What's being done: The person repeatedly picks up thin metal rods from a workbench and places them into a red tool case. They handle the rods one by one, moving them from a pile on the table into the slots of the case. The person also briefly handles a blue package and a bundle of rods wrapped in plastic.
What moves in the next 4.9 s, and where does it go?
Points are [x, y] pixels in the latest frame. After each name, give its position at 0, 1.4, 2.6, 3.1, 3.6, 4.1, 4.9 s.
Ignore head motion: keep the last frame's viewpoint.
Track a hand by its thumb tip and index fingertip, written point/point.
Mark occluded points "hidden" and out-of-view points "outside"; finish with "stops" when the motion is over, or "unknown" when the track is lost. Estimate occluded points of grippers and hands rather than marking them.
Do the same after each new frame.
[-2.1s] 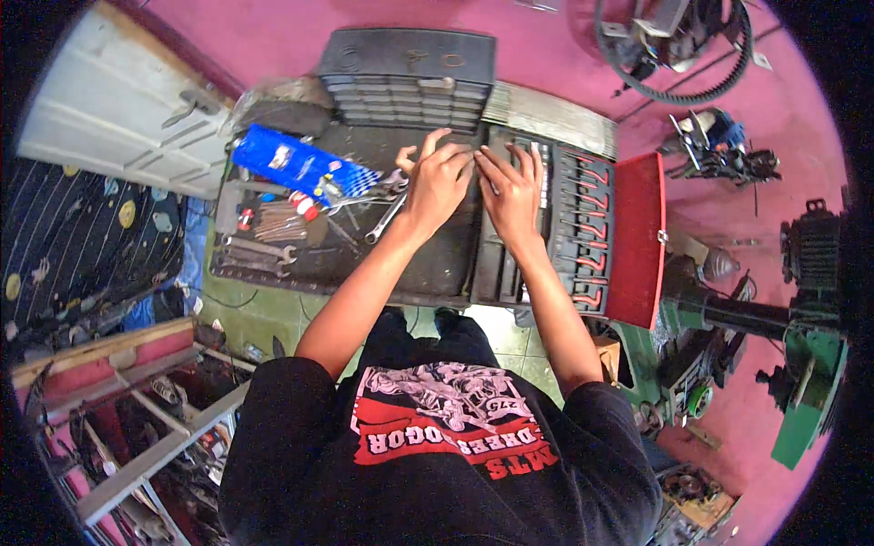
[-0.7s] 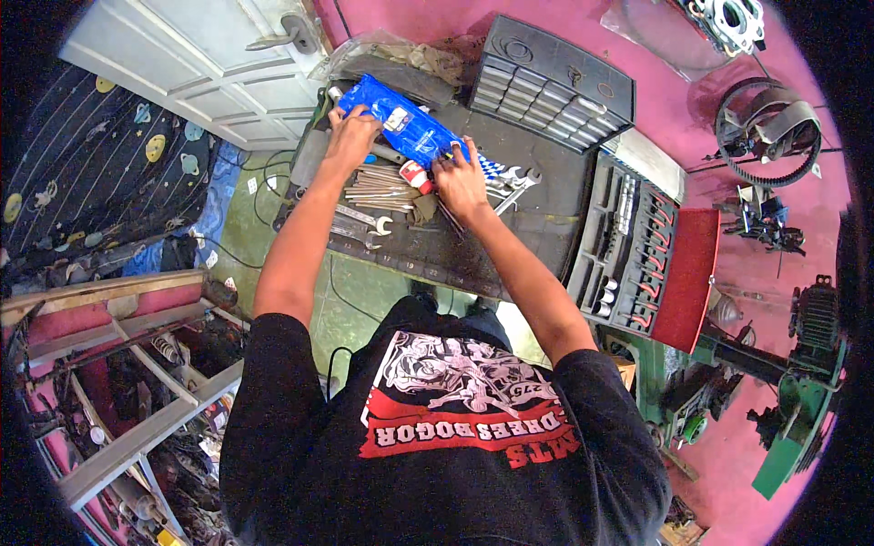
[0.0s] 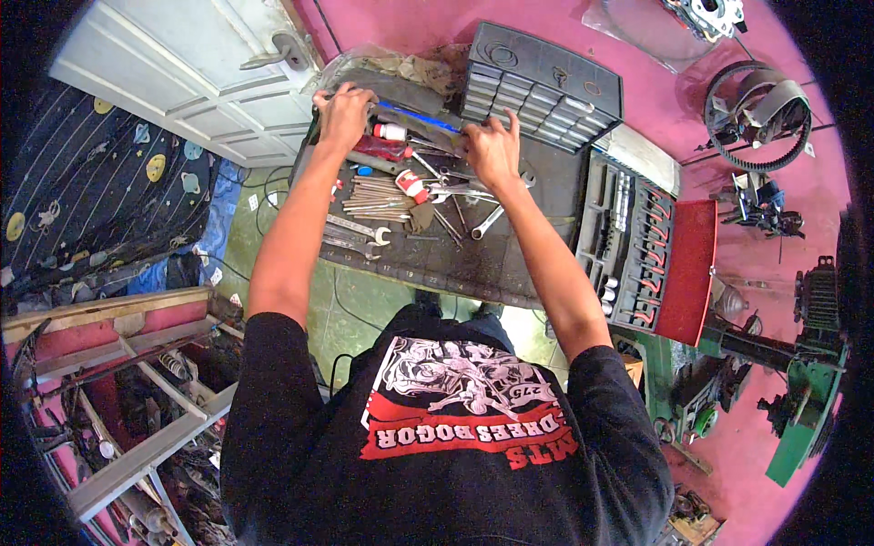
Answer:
blue plastic package: [417, 119] [643, 196] [643, 153] [640, 152] [639, 152] [637, 153] [643, 157]
left hand: [362, 104]/[373, 99] [581, 164]/[594, 169] [599, 152]/[601, 147] [608, 143]/[606, 119] [605, 149]/[605, 124] [605, 148]/[605, 124] [583, 216]/[583, 211]
right hand: [470, 148]/[468, 135] [668, 216]/[665, 203] [660, 186]/[662, 174] [660, 171]/[666, 160] [656, 177]/[665, 163] [656, 178]/[664, 162] [593, 220]/[594, 208]

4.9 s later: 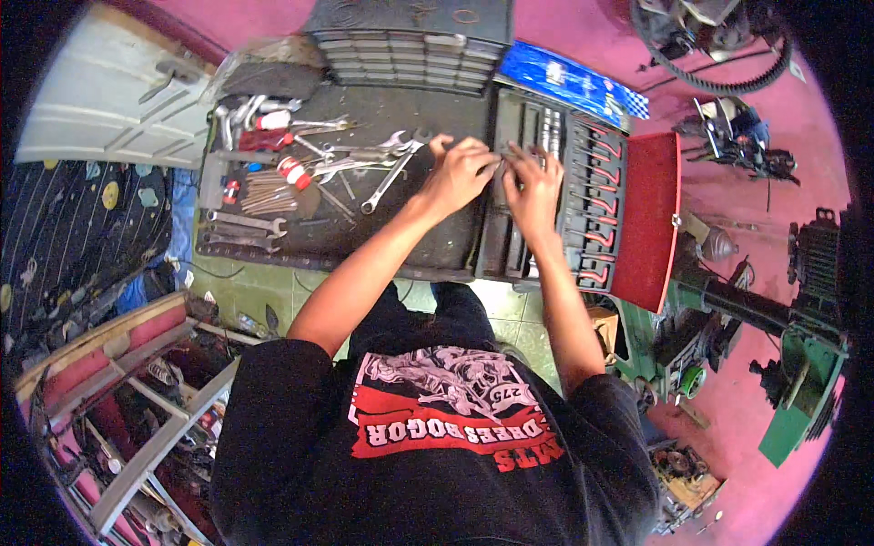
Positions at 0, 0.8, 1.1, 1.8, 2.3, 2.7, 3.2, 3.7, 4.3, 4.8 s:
flat steel caliper: [243, 231] [243, 231] [243, 231] [244, 229] [245, 228] [245, 221] [321, 230] [396, 218] [370, 219] [370, 219]
small brown sandpaper piece: [309, 201] [309, 201] [309, 201] [309, 201] [309, 201] [309, 201] [309, 201] [309, 201] [315, 200] [329, 208]
left hand: [494, 168]/[495, 161] [341, 259]/[342, 252] [322, 257]/[321, 253] [236, 235]/[240, 225] [235, 230]/[238, 220] [237, 232]/[240, 218] [305, 242]/[305, 226] [366, 232]/[367, 218] [317, 213]/[316, 201] [336, 213]/[337, 208]
right hand: [508, 171]/[507, 156] [358, 254]/[352, 241] [329, 257]/[318, 242] [275, 236]/[276, 230] [286, 241]/[280, 227] [283, 232]/[275, 215] [375, 239]/[363, 223] [436, 228]/[430, 211] [336, 210]/[326, 191] [353, 217]/[343, 196]

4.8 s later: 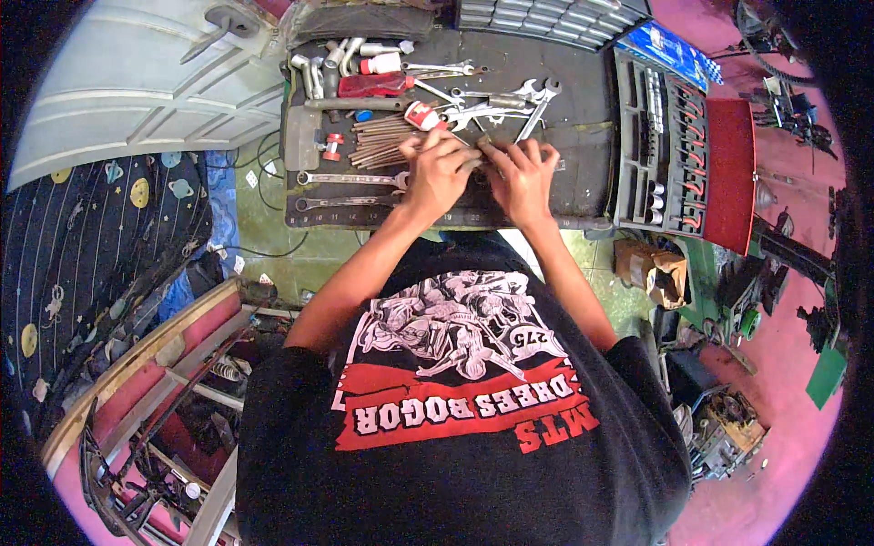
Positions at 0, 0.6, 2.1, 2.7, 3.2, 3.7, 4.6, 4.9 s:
small brown sandpaper piece: [481, 156] [502, 178] [486, 178] [485, 178] [491, 177] [495, 175] [489, 178] [500, 179]
left hand: [474, 162]/[475, 157] [469, 190]/[474, 184] stops
right hand: [492, 166]/[484, 145] [515, 191]/[504, 172] [504, 188]/[492, 172] [497, 186]/[491, 174] [503, 180]/[500, 168] [514, 187]/[507, 170] [504, 192]/[497, 176] [513, 190]/[506, 178]

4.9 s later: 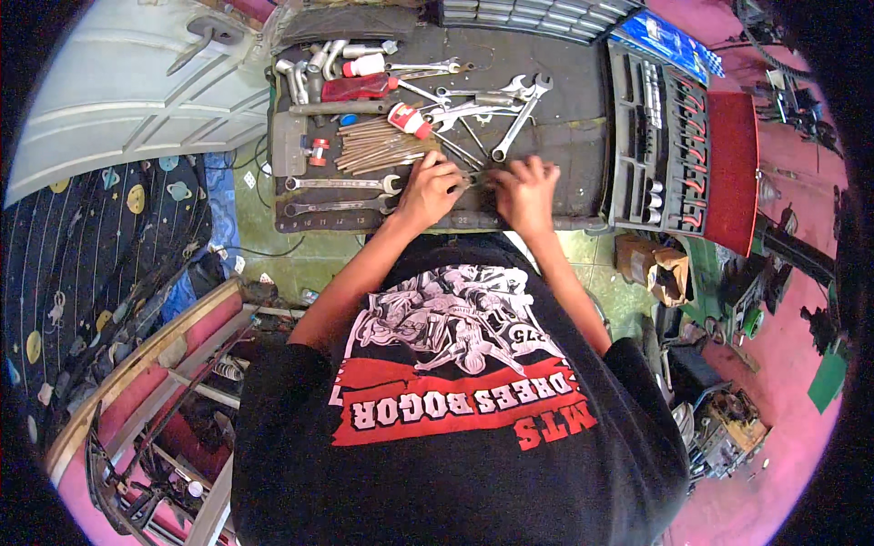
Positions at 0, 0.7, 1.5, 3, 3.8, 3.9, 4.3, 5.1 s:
flat steel caliper: [492, 177] [499, 175] [499, 176] [510, 178] [496, 180] stops
small brown sandpaper piece: [489, 180] [547, 172] [545, 172] [563, 180] [493, 182] [497, 186] [513, 179] [481, 185]
right hand: [504, 190]/[496, 178] [552, 185]/[557, 168] [557, 188]/[558, 171] [560, 194]/[575, 175] [512, 197]/[495, 177] [516, 198]/[500, 178] [534, 192]/[516, 176] [504, 192]/[484, 181]

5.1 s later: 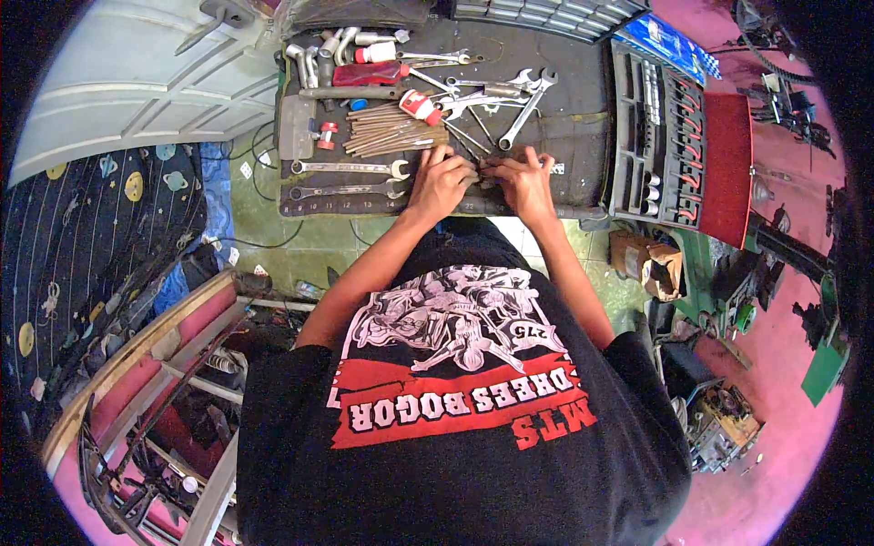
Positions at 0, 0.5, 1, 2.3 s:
small brown sandpaper piece: [486, 173] [501, 176] [491, 172] [533, 178]
right hand: [508, 182]/[489, 170] [520, 185]/[504, 173] [507, 187]/[493, 173] [549, 189]/[539, 172]

